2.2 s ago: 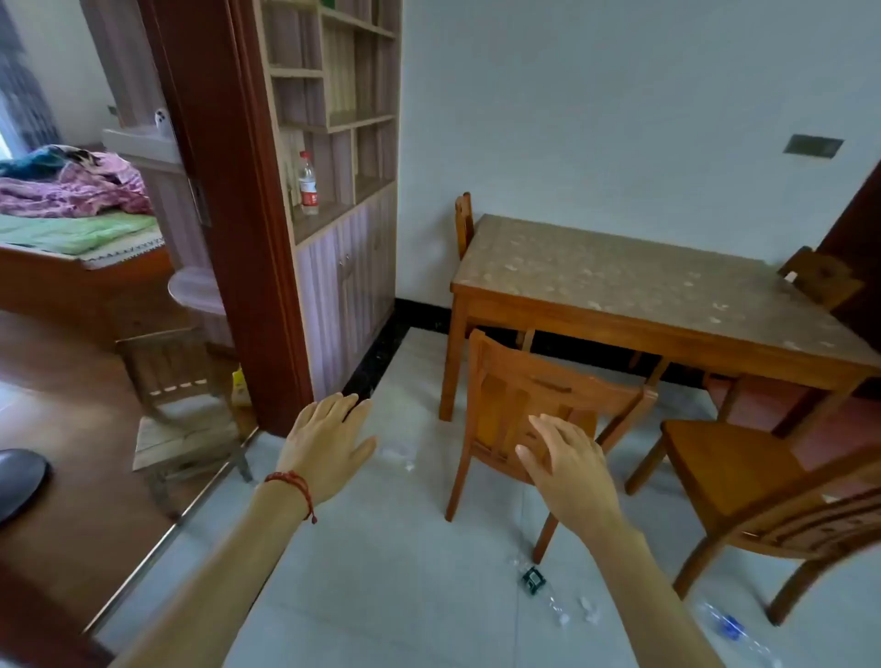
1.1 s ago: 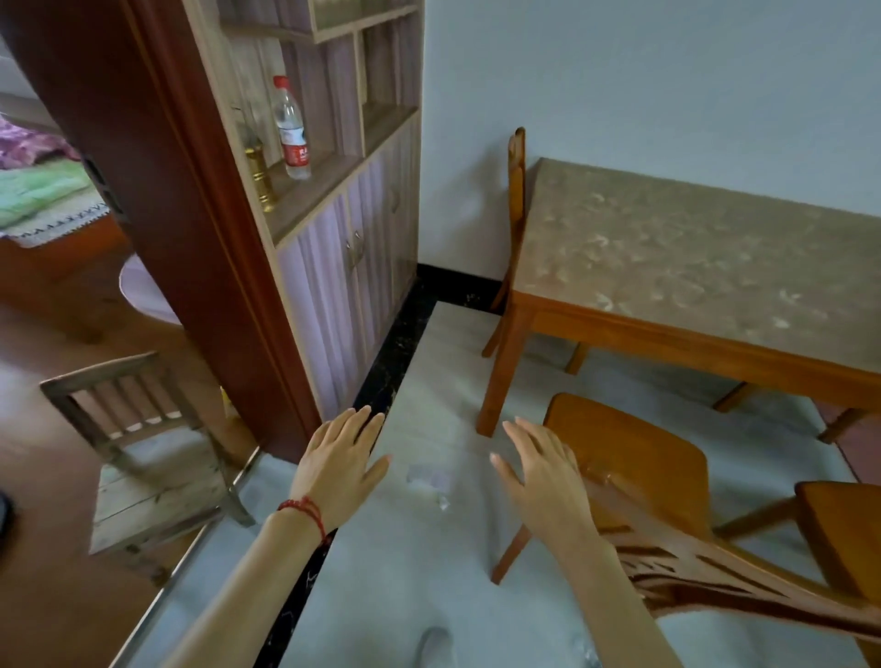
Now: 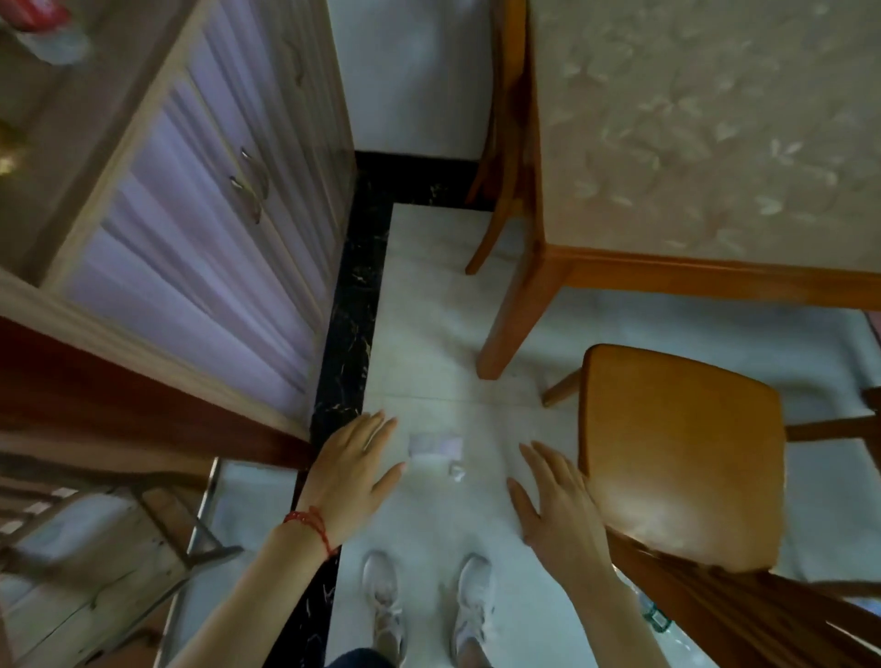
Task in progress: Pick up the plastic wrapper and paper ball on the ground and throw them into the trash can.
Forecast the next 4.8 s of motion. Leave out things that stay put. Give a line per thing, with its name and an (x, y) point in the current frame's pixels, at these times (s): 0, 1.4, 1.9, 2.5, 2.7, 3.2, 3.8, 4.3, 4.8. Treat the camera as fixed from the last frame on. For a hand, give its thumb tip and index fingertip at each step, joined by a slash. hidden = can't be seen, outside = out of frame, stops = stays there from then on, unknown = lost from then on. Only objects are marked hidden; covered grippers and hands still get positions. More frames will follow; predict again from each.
clear plastic wrapper with pink edge: (436, 446) (436, 446) (436, 437) (410, 453) (411, 455) (405, 456) (373, 445) (311, 418) (259, 516)
white crumpled paper ball: (457, 472) (457, 472) (457, 472) (457, 474) (459, 464) (461, 451) (444, 426) (428, 405) (419, 450)
left hand: (403, 444)/(385, 437) (435, 452)/(430, 426) (434, 443)/(425, 431) (405, 451)/(406, 450) (406, 451)/(407, 451) (395, 453)/(396, 453) (354, 442)/(356, 440) (270, 430)/(279, 426) (211, 561)/(234, 549)
right hand: (510, 477)/(519, 454) (470, 469)/(473, 458) (461, 467)/(465, 454) (452, 475)/(452, 466) (455, 466)/(459, 466) (454, 455)/(458, 447) (436, 432)/(438, 422) (417, 410)/(418, 401) (407, 461)/(411, 444)

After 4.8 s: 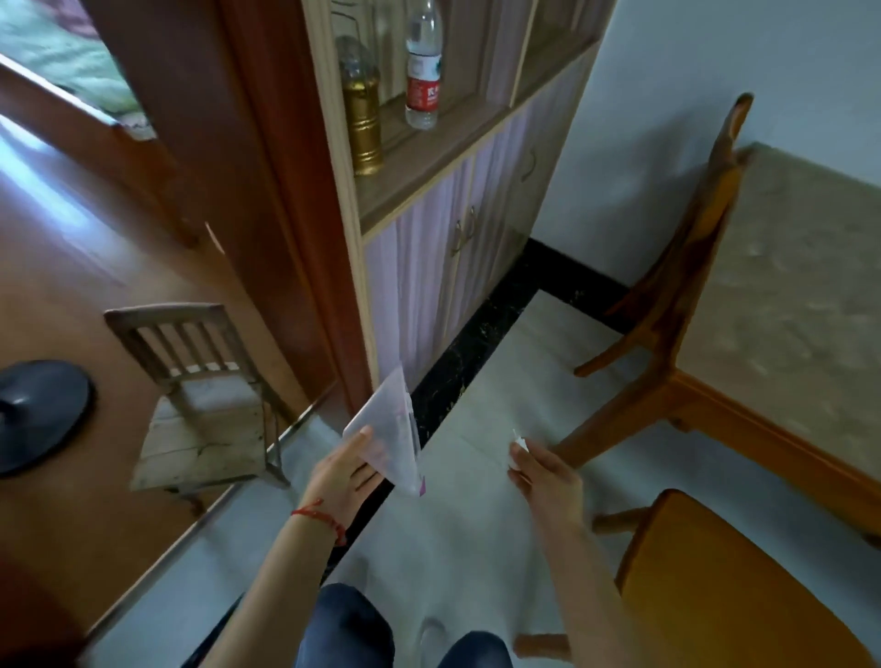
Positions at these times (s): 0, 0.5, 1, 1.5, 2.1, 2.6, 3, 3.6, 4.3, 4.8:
clear plastic wrapper with pink edge: (391, 430) (271, 579) outside outside hidden hidden outside outside outside outside
white crumpled paper ball: (520, 443) (415, 506) outside outside outside outside outside outside outside outside
left hand: (373, 429)/(379, 434) (232, 611)/(245, 607) outside outside unknown
right hand: (511, 444)/(516, 436) (403, 519)/(407, 500) outside outside unknown

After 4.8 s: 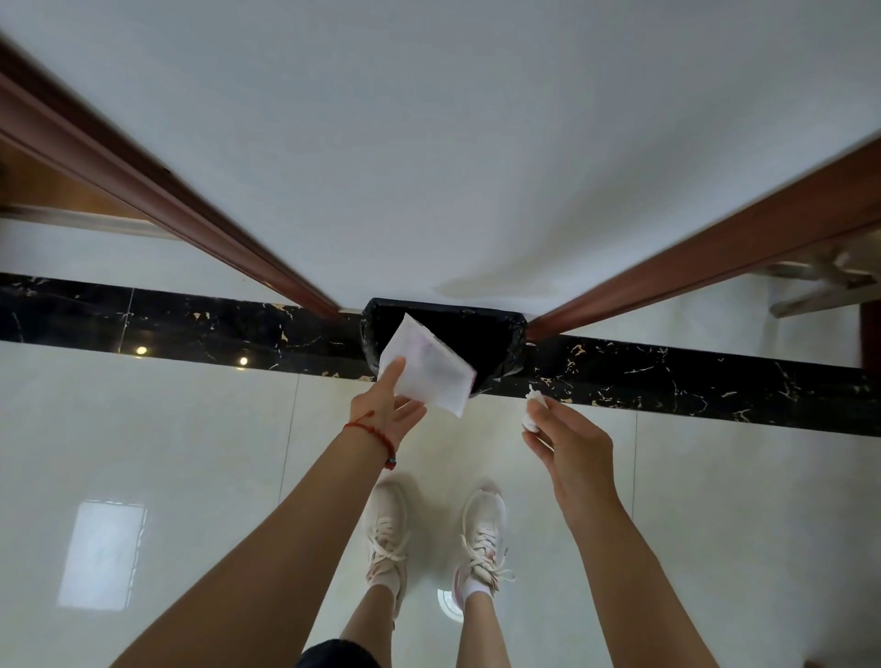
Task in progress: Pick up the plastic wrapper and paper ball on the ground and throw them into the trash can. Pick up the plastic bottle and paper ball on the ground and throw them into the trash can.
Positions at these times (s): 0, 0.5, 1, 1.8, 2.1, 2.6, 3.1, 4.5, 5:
white crumpled paper ball: (534, 408) (523, 406) (453, 346) (481, 366) (481, 366) (481, 366) hidden hidden hidden
left hand: (408, 360)/(403, 382) (400, 398)/(386, 376) (374, 403)/(359, 374) (372, 420)/(348, 361) (409, 477)/(366, 379) outside/(510, 387) unknown
right hand: (529, 402)/(528, 394) (512, 409)/(509, 408) (462, 342)/(481, 343) (531, 419)/(559, 373) (645, 443)/(675, 364) outside outside unknown

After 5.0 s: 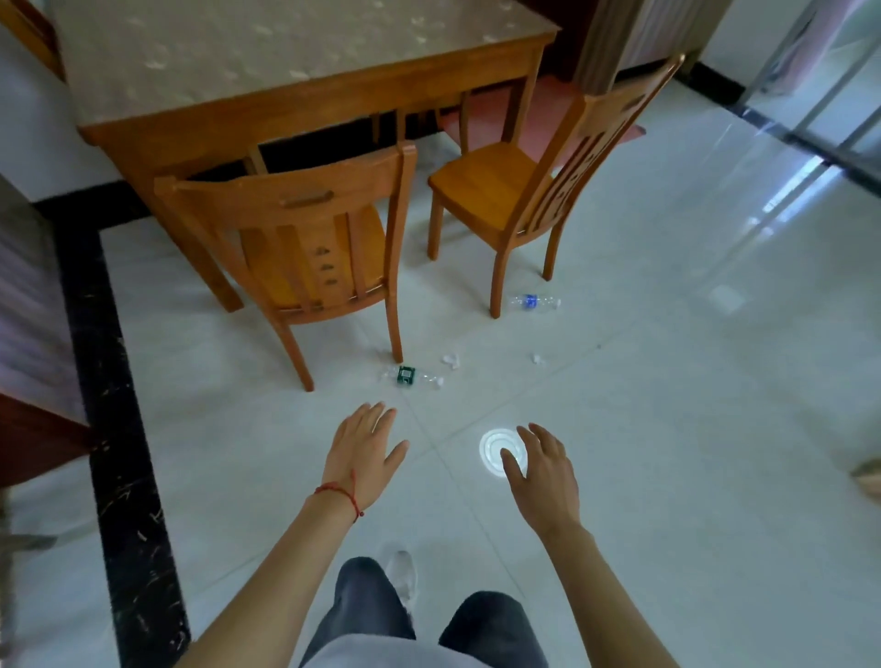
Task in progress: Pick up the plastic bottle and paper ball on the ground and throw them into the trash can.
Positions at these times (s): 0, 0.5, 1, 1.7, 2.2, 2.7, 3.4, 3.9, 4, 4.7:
plastic bottle with green label: (410, 376) (410, 376) (410, 376) (410, 376) (410, 376) (411, 376) (420, 376) (425, 379) (425, 378) (435, 358)
white crumpled paper scrap: (450, 361) (450, 361) (450, 361) (450, 361) (450, 361) (450, 361) (450, 361) (449, 362) (450, 360) (465, 336)
left hand: (405, 433)/(391, 400) (444, 333)/(429, 311) (464, 280)/(446, 269) (443, 331)/(431, 322) (432, 353)/(422, 349) (423, 382)/(417, 365) (429, 362)/(414, 368) (427, 366)/(425, 374) (427, 366)/(424, 373) (437, 343)/(431, 352)
right hand: (506, 448)/(520, 425) (525, 346)/(534, 331) (530, 278)/(531, 269) (495, 327)/(498, 319) (474, 349)/(474, 342) (462, 360)/(461, 354) (456, 362)/(453, 351) (452, 363)/(453, 366) (452, 363)/(453, 366) (464, 340)/(465, 339)

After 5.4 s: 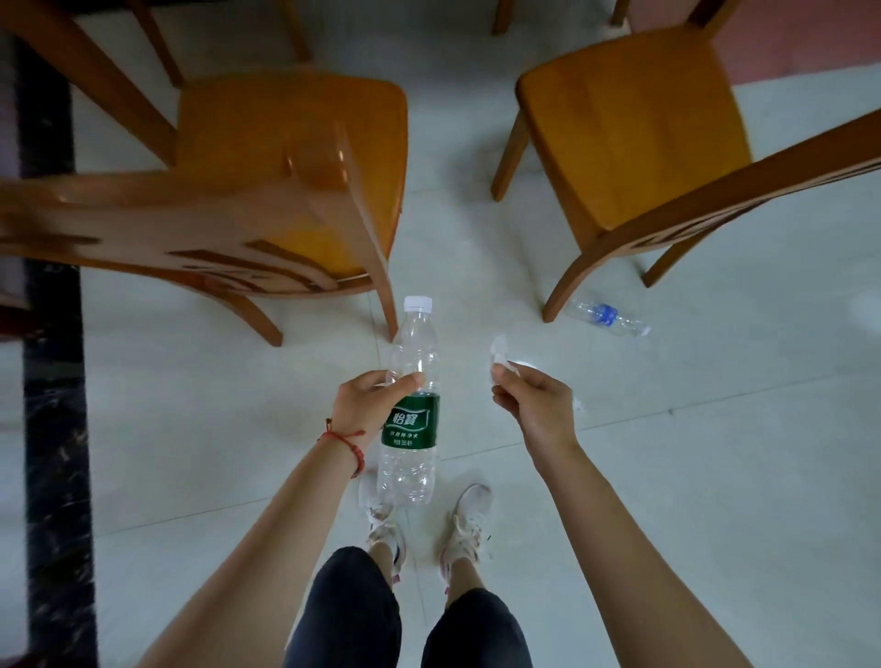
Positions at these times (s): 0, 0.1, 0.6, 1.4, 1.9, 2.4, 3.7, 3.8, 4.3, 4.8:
plastic bottle with green label: (410, 404) (402, 402) (352, 442) outside outside outside outside outside outside outside
white crumpled paper scrap: (501, 353) (508, 348) (495, 356) (214, 583) outside outside outside outside outside outside
left hand: (419, 374)/(403, 379) (411, 371)/(392, 375) (342, 411)/(334, 418) outside outside outside outside outside outside outside
right hand: (494, 366)/(493, 366) (498, 362)/(499, 364) (487, 382)/(491, 388) outside outside outside outside outside outside outside

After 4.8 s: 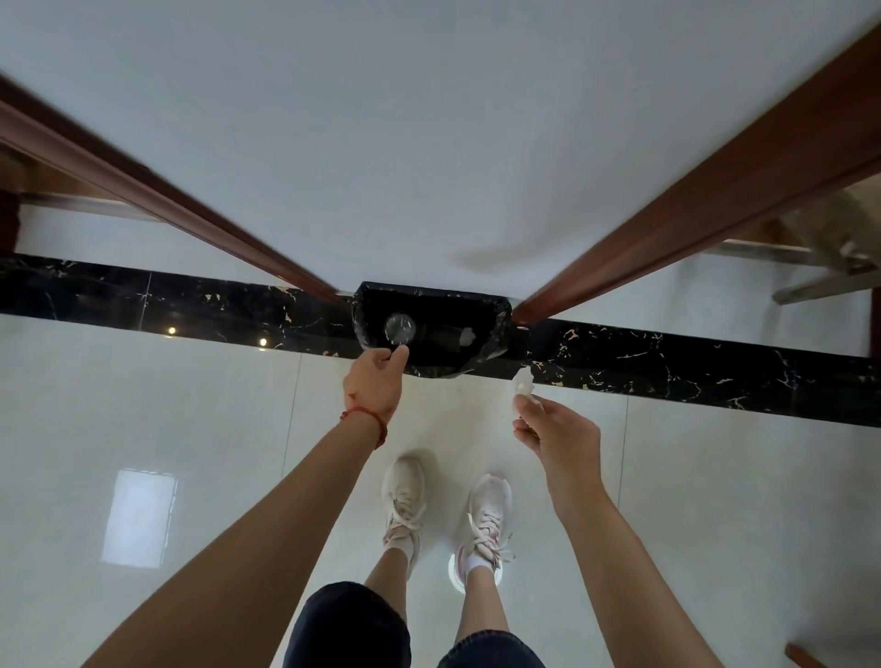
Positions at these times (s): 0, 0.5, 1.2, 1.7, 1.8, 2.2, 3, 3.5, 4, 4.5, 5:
plastic bottle with green label: (399, 329) (423, 350) (423, 350) (423, 350) (423, 350) hidden hidden hidden hidden hidden hidden
white crumpled paper scrap: (523, 381) (476, 350) (438, 326) (438, 326) (438, 326) (438, 326) hidden hidden hidden hidden hidden
left hand: (404, 347)/(402, 358) (378, 391)/(366, 359) (360, 388)/(345, 350) (334, 408)/(308, 337) (324, 433)/(292, 344) (379, 617)/(310, 374) unknown
right hand: (516, 399)/(515, 402) (450, 361)/(464, 389) (452, 371)/(472, 343) (495, 414)/(533, 357) (535, 439)/(570, 374) (768, 628)/(843, 476) unknown

